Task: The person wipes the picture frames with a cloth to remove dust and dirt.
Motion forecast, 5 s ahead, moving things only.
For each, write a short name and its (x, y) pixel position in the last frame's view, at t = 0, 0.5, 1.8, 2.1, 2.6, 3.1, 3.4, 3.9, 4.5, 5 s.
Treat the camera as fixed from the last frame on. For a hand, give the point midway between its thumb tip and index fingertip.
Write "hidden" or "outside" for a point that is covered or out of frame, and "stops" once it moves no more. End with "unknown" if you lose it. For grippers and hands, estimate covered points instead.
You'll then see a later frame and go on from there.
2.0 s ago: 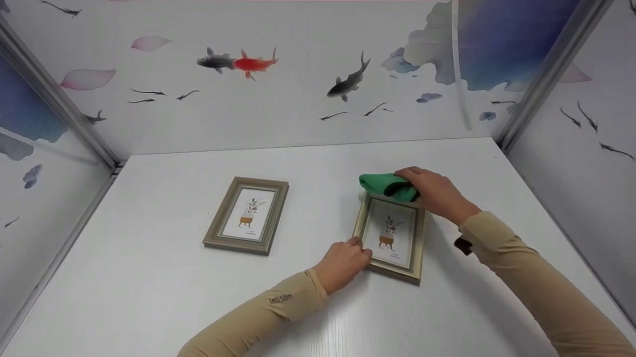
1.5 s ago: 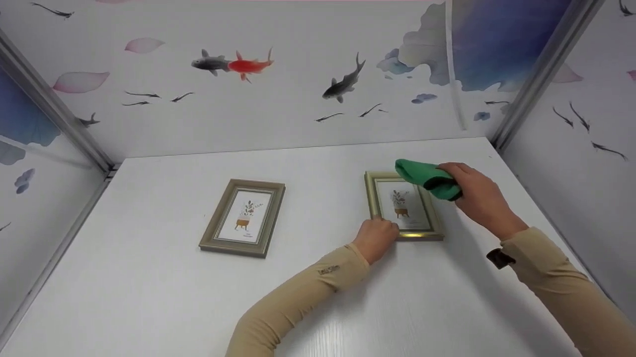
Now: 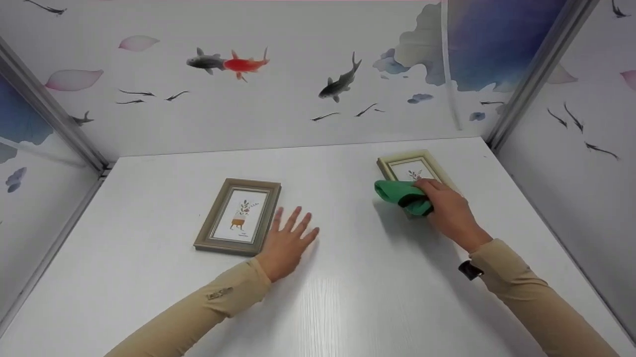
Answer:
gray-brown picture frame: (238, 216) (241, 217) (321, 239) (345, 253) (345, 255) (339, 253) (345, 257) stops
green cloth with black trim: (403, 196) (394, 205) (397, 208) (395, 208) (347, 195) (336, 201) (311, 210) (336, 203) (339, 205) (315, 220)
left hand: (312, 242) (220, 243) (339, 277) (355, 296) (332, 295) (325, 283) (331, 284) stops
right hand: (426, 196) (416, 205) (417, 210) (414, 208) (366, 192) (344, 209) (314, 218) (348, 211) (336, 216) (325, 231)

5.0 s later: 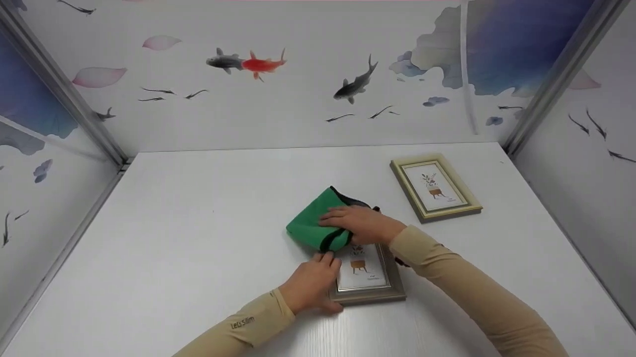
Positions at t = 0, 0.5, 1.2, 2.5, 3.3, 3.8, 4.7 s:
gray-brown picture frame: (359, 258) (360, 258) (359, 258) (364, 245) stops
green cloth with black trim: (326, 220) (371, 217) (331, 224) (390, 228) (384, 215) (375, 204) (398, 259)
left hand: (343, 287) (344, 286) (343, 287) (351, 273) stops
right hand: (336, 232) (381, 230) (343, 237) (398, 245) (391, 228) (386, 213) (413, 272)

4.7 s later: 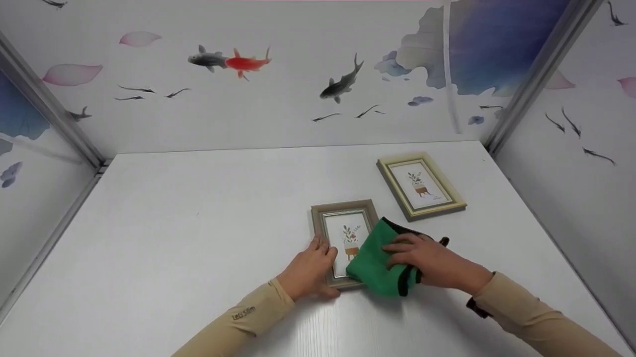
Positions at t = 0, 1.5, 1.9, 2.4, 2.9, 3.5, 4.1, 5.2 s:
green cloth with black trim: (387, 258) (387, 255) (372, 222) (370, 217) (329, 224) (357, 218) (345, 225) (370, 243)
left hand: (341, 273) (340, 274) (339, 275) (337, 276) (334, 281) (336, 277) (334, 281) (326, 222)
right hand: (401, 270) (405, 260) (384, 234) (370, 230) (340, 236) (370, 231) (349, 241) (376, 261)

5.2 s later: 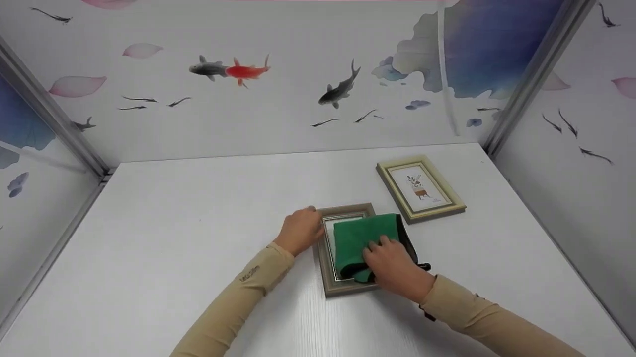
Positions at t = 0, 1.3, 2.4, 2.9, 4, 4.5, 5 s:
green cloth with black trim: (371, 246) (359, 249) (350, 263) (382, 252) (361, 268) (399, 259) (366, 269)
left hand: (326, 226) (329, 211) stops
right hand: (377, 264) (364, 264) (352, 283) (379, 265) (366, 288) (401, 276) (371, 290)

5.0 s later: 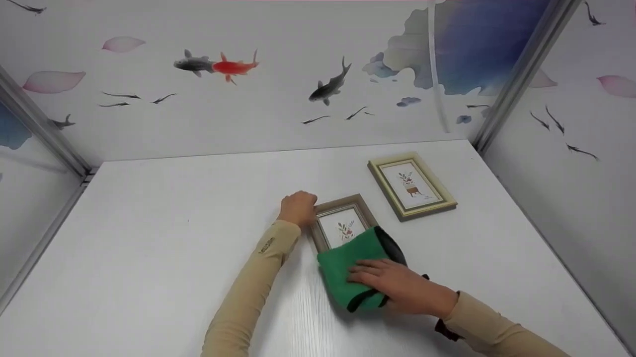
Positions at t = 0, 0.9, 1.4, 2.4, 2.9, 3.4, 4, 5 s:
green cloth with black trim: (359, 268) (418, 273) (383, 292) (344, 285) (323, 245) (321, 238) (345, 292) (325, 239)
right hand: (363, 289) (415, 287) (376, 301) (350, 294) (329, 255) (331, 252) (345, 309) (316, 255)

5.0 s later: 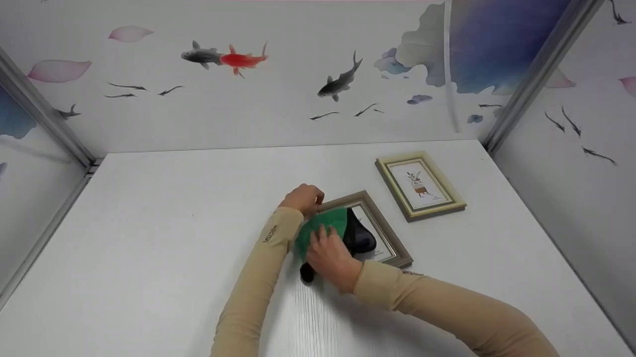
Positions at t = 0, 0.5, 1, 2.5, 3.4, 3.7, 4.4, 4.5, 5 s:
gray-brown picture frame: (359, 236) (359, 237) (358, 235) (353, 231) (365, 241) (365, 245) (366, 245) (366, 245) (346, 223)
green cloth with black trim: (331, 238) (352, 291) (334, 255) (319, 211) (335, 203) (335, 198) (334, 197) (335, 196) (355, 204)
left hand: (326, 209) (326, 209) (323, 206) (353, 272) (352, 273) (353, 272) (353, 272) (354, 270) (338, 252)
right hand: (322, 253) (342, 303) (339, 266) (325, 218) (334, 210) (340, 207) (340, 207) (342, 203) (372, 206)

